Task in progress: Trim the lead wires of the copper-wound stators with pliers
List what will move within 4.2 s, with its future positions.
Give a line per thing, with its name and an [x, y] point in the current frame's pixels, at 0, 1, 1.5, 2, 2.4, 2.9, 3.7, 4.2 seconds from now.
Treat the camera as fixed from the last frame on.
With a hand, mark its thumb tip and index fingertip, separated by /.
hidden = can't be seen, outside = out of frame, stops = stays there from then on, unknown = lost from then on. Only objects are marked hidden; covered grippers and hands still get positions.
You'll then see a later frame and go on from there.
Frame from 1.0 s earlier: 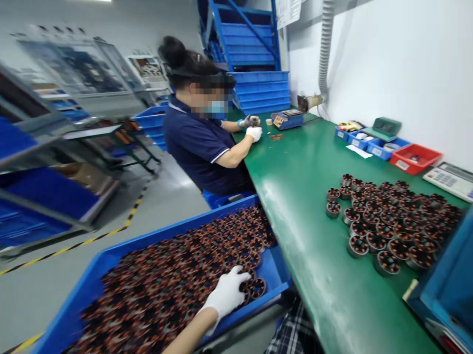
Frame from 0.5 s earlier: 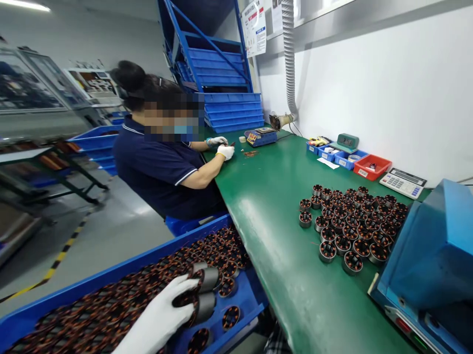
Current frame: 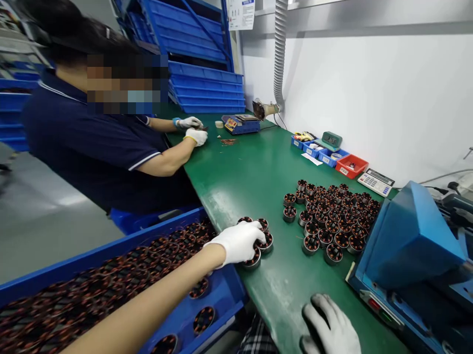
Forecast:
copper-wound stator: hidden [252, 258] [252, 258] [329, 306] outside outside outside outside
pile of copper-wound stators: [331, 216] [332, 202] [344, 202] stops
left hand: [246, 253]/[264, 246] [310, 213]/[298, 187] [291, 223]/[285, 216] [328, 314]/[329, 310] outside/[398, 329] outside/[407, 351] outside outside
right hand: [312, 336]/[306, 311] [307, 236]/[308, 224] [303, 265]/[306, 251] outside/[370, 350] outside outside outside outside

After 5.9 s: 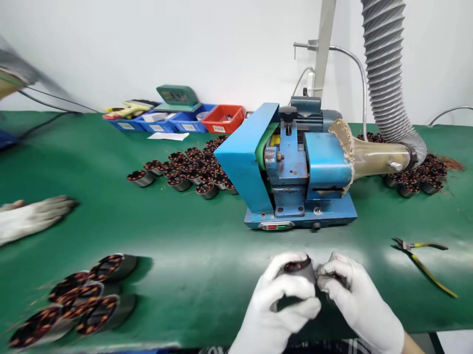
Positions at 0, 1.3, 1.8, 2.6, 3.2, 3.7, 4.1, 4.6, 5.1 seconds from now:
copper-wound stator: [298, 273] [291, 284] [295, 281] hidden hidden hidden hidden [298, 287] [283, 289]
yellow-handled pliers: [412, 251] [412, 251] [412, 251] [415, 254] [350, 305] [347, 305] [374, 288] [415, 220] [366, 253]
left hand: [306, 302]/[310, 291] [292, 289]/[298, 261] [300, 293]/[302, 268] [314, 279]/[322, 282] [320, 287]/[324, 291] [321, 286]/[325, 291] [315, 281]/[321, 278] [303, 301]/[290, 259] [307, 316]/[299, 281]
right hand: [321, 279]/[318, 288] [311, 275]/[305, 277] [338, 273]/[327, 276] [404, 257]/[417, 243] [351, 325]/[346, 307] [343, 318]/[341, 308] [372, 295]/[360, 292] [413, 217]/[415, 210] [361, 261]/[359, 239]

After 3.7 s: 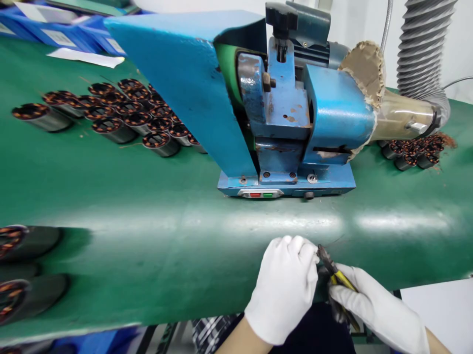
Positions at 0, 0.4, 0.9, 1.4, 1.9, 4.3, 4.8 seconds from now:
copper-wound stator: hidden hidden [284, 260] [267, 263] [241, 317] outside outside
yellow-handled pliers: [334, 273] [364, 259] [406, 195] [355, 225] [357, 241] [317, 276] [315, 303]
left hand: [310, 258]/[313, 262] [304, 254]/[310, 251] [288, 271]/[275, 232] [294, 291]/[285, 254] outside/[265, 271] [258, 317]/[284, 313] [265, 347]/[288, 329]
right hand: [331, 287]/[325, 274] [362, 265]/[349, 262] [408, 191]/[407, 185] [350, 232]/[349, 211] [291, 298]/[273, 278] [314, 294]/[293, 275] [315, 330]/[297, 335]

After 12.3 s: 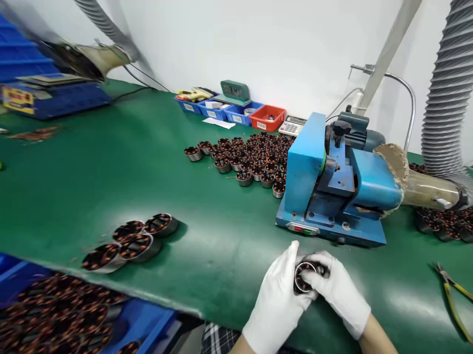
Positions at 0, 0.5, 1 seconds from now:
left hand: [304, 290]/[295, 247] [309, 292]/[303, 250] [312, 297]/[308, 268]
right hand: [304, 275]/[300, 267] [352, 253]/[345, 248] [330, 274]/[326, 276]

